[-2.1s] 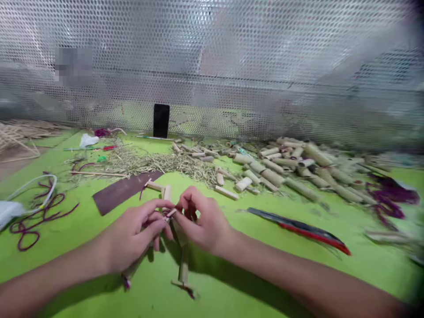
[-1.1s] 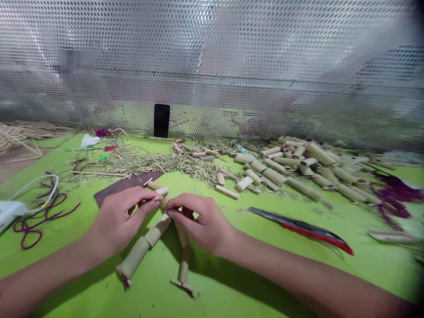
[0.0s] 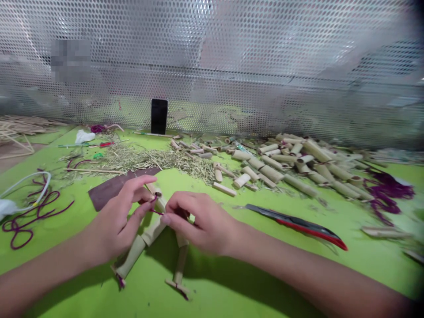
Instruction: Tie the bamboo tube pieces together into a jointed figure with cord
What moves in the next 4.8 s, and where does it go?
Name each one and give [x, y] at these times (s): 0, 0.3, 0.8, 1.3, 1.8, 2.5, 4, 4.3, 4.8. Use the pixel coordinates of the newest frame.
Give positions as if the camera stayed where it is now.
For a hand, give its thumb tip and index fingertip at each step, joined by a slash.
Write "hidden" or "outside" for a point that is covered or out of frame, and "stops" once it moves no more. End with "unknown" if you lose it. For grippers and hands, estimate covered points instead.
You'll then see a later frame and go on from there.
left hand: [149, 203]/[156, 181] [152, 214]/[164, 189] [151, 215]/[164, 189] [151, 213]/[164, 190] [152, 211]/[162, 187] [153, 208]/[162, 185] [160, 205]/[160, 191] [161, 207]/[159, 190] [164, 208]/[167, 197]
right hand: [161, 216]/[169, 222] [164, 205]/[163, 210] [166, 204]/[161, 207] [161, 206]/[165, 200] [164, 200]/[160, 182] [162, 202]/[155, 205] [161, 206]/[159, 208] [166, 199]/[165, 201] [167, 201]/[166, 203]

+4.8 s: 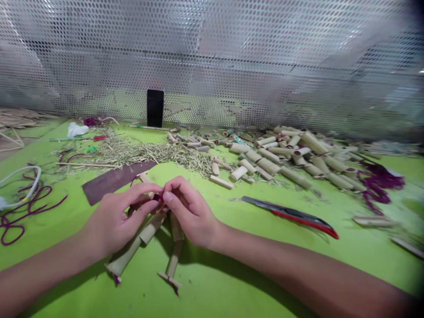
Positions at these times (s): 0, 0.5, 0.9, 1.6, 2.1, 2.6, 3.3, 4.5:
left hand: [159, 201]/[162, 190] [161, 213]/[166, 187] [160, 217]/[161, 186] [159, 212]/[159, 189] [159, 210]/[157, 188] [159, 208]/[156, 187] [157, 209]/[167, 190] [160, 200]/[166, 201]
right hand: [162, 195]/[161, 196] [165, 188]/[164, 193] [162, 193]/[160, 197] [159, 197]/[160, 201] [161, 196]/[161, 200] [164, 206]/[163, 213] [167, 192]/[169, 198] [171, 191]/[173, 197]

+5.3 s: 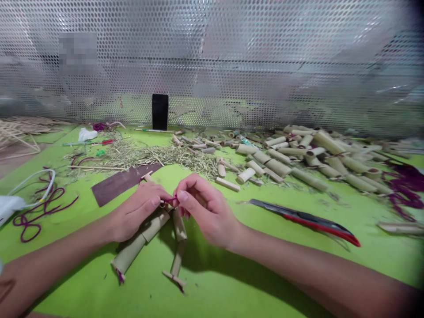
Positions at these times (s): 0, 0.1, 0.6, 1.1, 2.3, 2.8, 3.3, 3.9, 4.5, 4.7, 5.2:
left hand: [161, 196]/[172, 208] [167, 202]/[172, 209] [162, 217]/[169, 212] [160, 220]/[167, 214] [161, 214]/[174, 204] [161, 211]/[162, 201] [163, 211]/[162, 205] [164, 211]/[169, 196] [163, 219]/[168, 207] [162, 216]/[165, 209] [166, 225]/[171, 211]
right hand: [175, 193]/[177, 197] [176, 194]/[178, 197] [176, 200]/[177, 205] [174, 200]/[177, 207] [176, 201]/[178, 207] [177, 201]/[178, 207] [178, 202]/[178, 208] [175, 207]/[177, 213] [178, 195]/[180, 201] [178, 195]/[181, 201] [176, 192]/[179, 199]

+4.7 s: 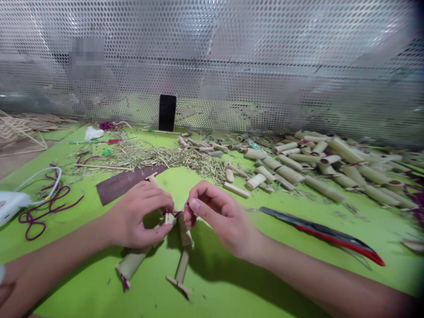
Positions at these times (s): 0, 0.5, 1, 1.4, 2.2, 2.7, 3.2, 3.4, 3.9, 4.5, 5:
jointed bamboo figure with purple cord: [170, 224] [171, 224] [170, 224] [169, 222] [169, 221] [168, 221] [164, 226] [162, 228] [169, 220] stops
left hand: [168, 221]/[172, 214] [172, 231]/[178, 216] [168, 216]/[176, 201] [162, 190]/[171, 189] [162, 186]/[163, 191] [151, 175]/[149, 193] [158, 185]/[144, 192] [156, 198]/[147, 191] [156, 197]/[157, 183] [155, 195]/[157, 176] [158, 193]/[156, 177]
right hand: [189, 201]/[190, 207] [186, 198]/[188, 205] [185, 194]/[186, 199] [184, 180]/[186, 186] [170, 161]/[171, 166] [162, 177]/[167, 185] [154, 202]/[157, 207] [151, 215]/[155, 219] [158, 186]/[156, 192] [159, 195]/[151, 189] [161, 190]/[157, 195]

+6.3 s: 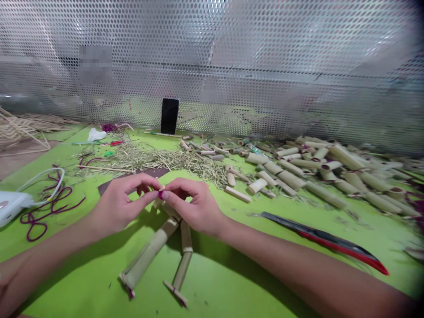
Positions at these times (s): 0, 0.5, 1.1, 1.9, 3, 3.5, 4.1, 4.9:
left hand: [162, 192]/[163, 190] [161, 192]/[164, 190] [164, 207]/[168, 194] [161, 182]/[173, 196] [166, 213]/[166, 211] [166, 210]/[160, 208] [163, 205]/[162, 215] [154, 206]/[145, 209]
right hand: [161, 194]/[159, 199] [172, 181]/[173, 187] [173, 181]/[172, 186] [172, 191]/[168, 193] [165, 204]/[165, 206] [167, 204]/[165, 209] [162, 200]/[161, 199] [173, 199]/[185, 205]

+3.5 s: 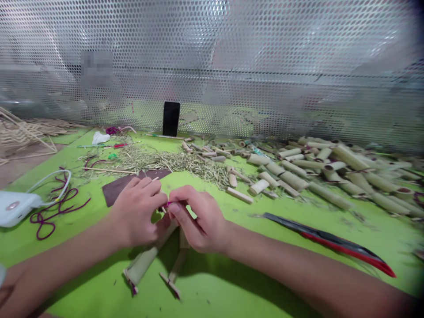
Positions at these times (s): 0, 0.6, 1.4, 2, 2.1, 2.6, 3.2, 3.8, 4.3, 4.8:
jointed bamboo figure with purple cord: [172, 228] [170, 224] [170, 221] [169, 225] [168, 224] [171, 227] [171, 227] [177, 225] [168, 216] [168, 216]
left hand: [169, 211]/[163, 209] [165, 205]/[165, 216] [157, 207]/[148, 210] [143, 175]/[143, 189] [145, 182]/[143, 187] [161, 205]/[160, 194] [170, 222]/[178, 196] [170, 231]/[181, 222] [153, 195]/[159, 191] [156, 203]/[161, 194]
right hand: [169, 204]/[167, 209] [165, 201]/[163, 200] [175, 200]/[187, 206] [163, 193]/[148, 191] [161, 195]/[151, 193] [178, 197]/[186, 204] [194, 203]/[214, 218] [186, 268]/[195, 271] [273, 173]/[267, 179] [266, 191]/[260, 189]

